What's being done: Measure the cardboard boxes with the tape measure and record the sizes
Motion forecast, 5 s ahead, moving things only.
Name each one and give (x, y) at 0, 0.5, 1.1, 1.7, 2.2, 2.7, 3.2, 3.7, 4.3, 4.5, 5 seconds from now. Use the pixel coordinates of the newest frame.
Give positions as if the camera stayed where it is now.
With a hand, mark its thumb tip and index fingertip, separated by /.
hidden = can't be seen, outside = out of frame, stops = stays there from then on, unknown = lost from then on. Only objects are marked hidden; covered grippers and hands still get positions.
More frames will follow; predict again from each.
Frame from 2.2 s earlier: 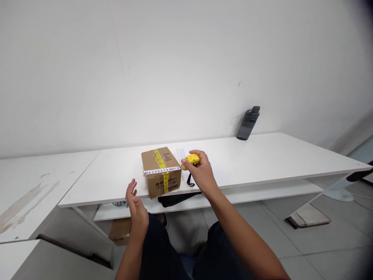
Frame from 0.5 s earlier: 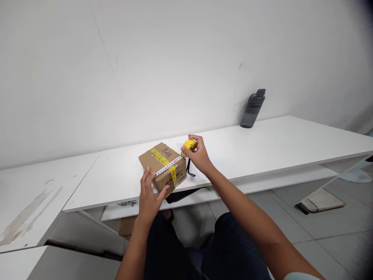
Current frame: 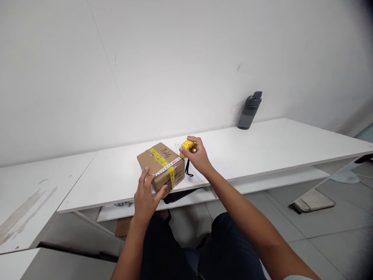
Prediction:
yellow tape measure: (186, 147) (187, 147) (188, 147) (188, 148) (188, 148) (188, 148) (188, 148) (188, 147) (192, 150) (197, 165) (166, 170)
left hand: (163, 186)/(155, 175) (163, 184)/(159, 171) (163, 185)/(158, 173) (164, 184)/(159, 177) (164, 182)/(160, 175) (164, 182)/(160, 176) (164, 180)/(160, 175) (162, 180)/(159, 172) (159, 181)/(157, 173) (153, 178)/(153, 168) (142, 148)/(145, 151)
right hand: (181, 149)/(187, 140) (182, 149)/(187, 141) (181, 150)/(187, 141) (182, 151)/(187, 141) (182, 150)/(187, 141) (182, 151)/(187, 141) (182, 150)/(188, 141) (181, 150)/(187, 142) (188, 156)/(192, 143) (190, 170)/(195, 155) (160, 172)/(154, 168)

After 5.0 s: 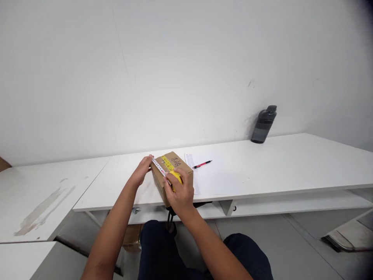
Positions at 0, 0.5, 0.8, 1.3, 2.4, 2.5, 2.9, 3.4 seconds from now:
cardboard box with yellow tape: (172, 173) (173, 173) (175, 174) (171, 181) (173, 181) (174, 180) (174, 179) (174, 172)
yellow tape measure: (174, 178) (170, 178) (168, 183) (172, 187) (180, 196) (179, 195) (178, 194) (173, 186)
left hand: (153, 155)/(155, 159) (157, 159)/(154, 165) (158, 159)/(158, 162) (157, 163)/(160, 162) (158, 164)/(163, 163) (158, 164)/(163, 163) (157, 163)/(163, 162) (159, 157)/(159, 157)
right hand: (169, 179)/(163, 175) (165, 181)/(159, 173) (166, 185)/(165, 170) (168, 193)/(173, 175) (171, 202)/(184, 183) (171, 201)/(183, 181) (171, 198)/(179, 181) (172, 193)/(172, 174)

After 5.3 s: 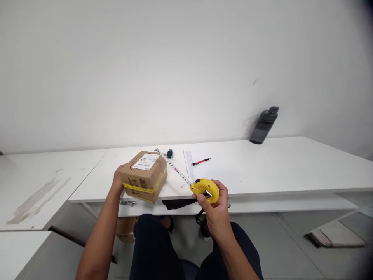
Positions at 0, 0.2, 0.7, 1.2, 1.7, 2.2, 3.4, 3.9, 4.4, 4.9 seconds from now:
cardboard box with yellow tape: hidden (142, 180) (148, 185) (152, 184) (151, 178) (149, 158) stops
yellow tape measure: (205, 191) (193, 188) (169, 186) (173, 185) (164, 177) (171, 185) (189, 154) (184, 154) stops
red and black pen: (201, 162) (201, 162) (201, 162) (201, 162) (201, 162) (201, 162) (201, 161) (219, 160) (208, 162) (208, 163)
right hand: (199, 192)/(209, 181) (186, 190)/(194, 178) (162, 189)/(169, 171) (166, 185)/(174, 172) (157, 179)/(164, 166) (167, 191)/(164, 182) (209, 158)/(206, 155) (205, 151)/(203, 157) (193, 160)/(199, 165) (193, 161)/(198, 166)

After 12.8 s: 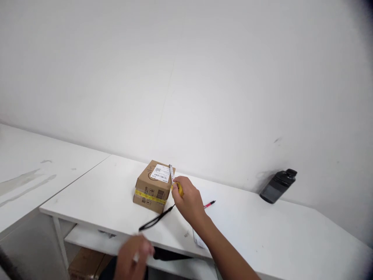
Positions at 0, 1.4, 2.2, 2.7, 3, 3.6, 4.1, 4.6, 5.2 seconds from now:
cardboard box with yellow tape: (154, 186) (182, 218) (195, 238) (187, 231) (189, 229) (192, 228) stops
yellow tape measure: (178, 189) (211, 202) (239, 237) (228, 215) (226, 226) (241, 238) (245, 245) (237, 235) (237, 233)
left hand: (153, 226)/(157, 236) (192, 263)/(201, 241) (206, 221)/(191, 186) (196, 209)/(179, 184) (200, 210)/(187, 198) (201, 208)/(188, 199) (201, 208)/(187, 196) (200, 207)/(187, 194) (200, 208)/(185, 190)
right hand: (176, 185)/(172, 182) (214, 211)/(199, 200) (236, 241)/(227, 222) (232, 224)/(220, 209) (232, 236)/(221, 217) (245, 245)/(232, 223) (248, 251)/(236, 230) (245, 246)/(232, 225) (246, 246)/(234, 226)

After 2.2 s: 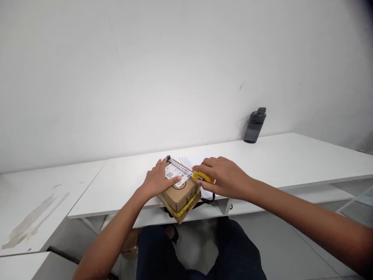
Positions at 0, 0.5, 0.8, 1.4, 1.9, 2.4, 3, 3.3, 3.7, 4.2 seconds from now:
cardboard box with yellow tape: (179, 191) (176, 190) (175, 188) (177, 186) (178, 185) (178, 184) (178, 185) (178, 186) (177, 182) (176, 179)
yellow tape measure: (202, 177) (195, 167) (195, 174) (204, 177) (207, 180) (202, 177) (203, 175) (203, 176) (201, 168) (210, 162)
left hand: (182, 177)/(170, 159) (176, 173)/(163, 161) (178, 172)/(171, 168) (179, 171)/(172, 169) (180, 170)/(172, 167) (179, 170)/(172, 166) (178, 170)/(169, 164) (178, 171)/(168, 164) (174, 166)/(164, 154) (176, 164)/(168, 164)
right hand: (199, 180)/(193, 171) (197, 171)/(189, 165) (198, 178)/(191, 170) (206, 180)/(199, 171) (208, 183)/(202, 174) (207, 180)/(199, 172) (208, 180)/(201, 172) (208, 180)/(201, 172) (206, 170)/(200, 164) (216, 163)/(211, 150)

